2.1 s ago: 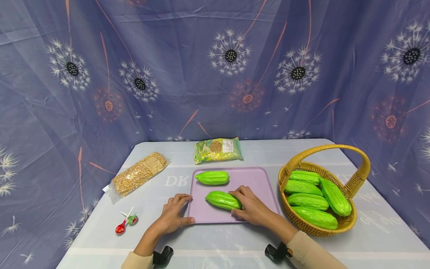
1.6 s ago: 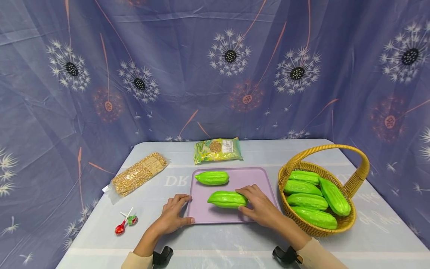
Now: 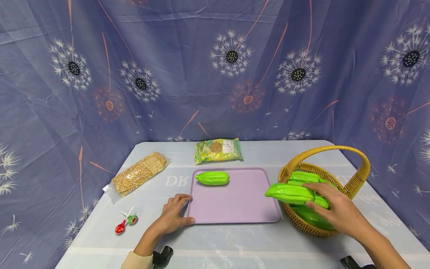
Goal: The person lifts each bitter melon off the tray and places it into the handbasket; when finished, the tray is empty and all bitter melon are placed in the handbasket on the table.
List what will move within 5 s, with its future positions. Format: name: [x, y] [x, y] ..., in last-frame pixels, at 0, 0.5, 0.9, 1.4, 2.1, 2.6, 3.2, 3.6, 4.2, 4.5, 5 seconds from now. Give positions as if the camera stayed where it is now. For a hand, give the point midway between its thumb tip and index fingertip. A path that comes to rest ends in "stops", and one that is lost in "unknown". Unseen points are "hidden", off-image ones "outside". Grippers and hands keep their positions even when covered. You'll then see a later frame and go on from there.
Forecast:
green bitter melon: [291, 194] [307, 189] [310, 187] [310, 177] stops
right hand: [306, 197] [322, 192] [326, 186] [322, 177] [318, 177] [318, 178] [312, 177] [313, 176] [315, 174] [317, 178] [311, 189]

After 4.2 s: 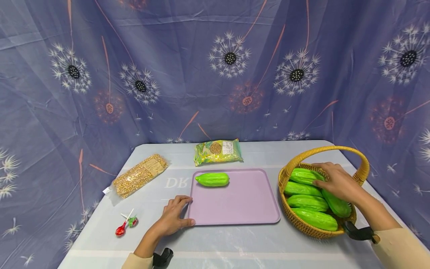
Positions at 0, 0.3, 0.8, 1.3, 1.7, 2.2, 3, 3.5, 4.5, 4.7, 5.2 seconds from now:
right hand: [314, 175] [316, 178] [310, 190] [293, 202] [271, 209] [248, 206] [226, 191] [220, 187] [215, 180] stops

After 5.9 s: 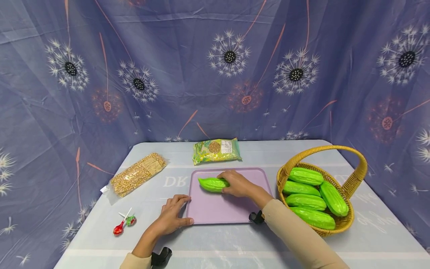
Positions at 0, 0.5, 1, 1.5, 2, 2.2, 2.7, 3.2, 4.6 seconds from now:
green bitter melon: [215, 185] [222, 195] [228, 201] [227, 201] [228, 199] [230, 198] [243, 198] [268, 196] [310, 190]
right hand: [220, 186] [227, 195] [235, 202] [232, 204] [233, 201] [236, 200] [250, 199] [276, 198] [322, 193]

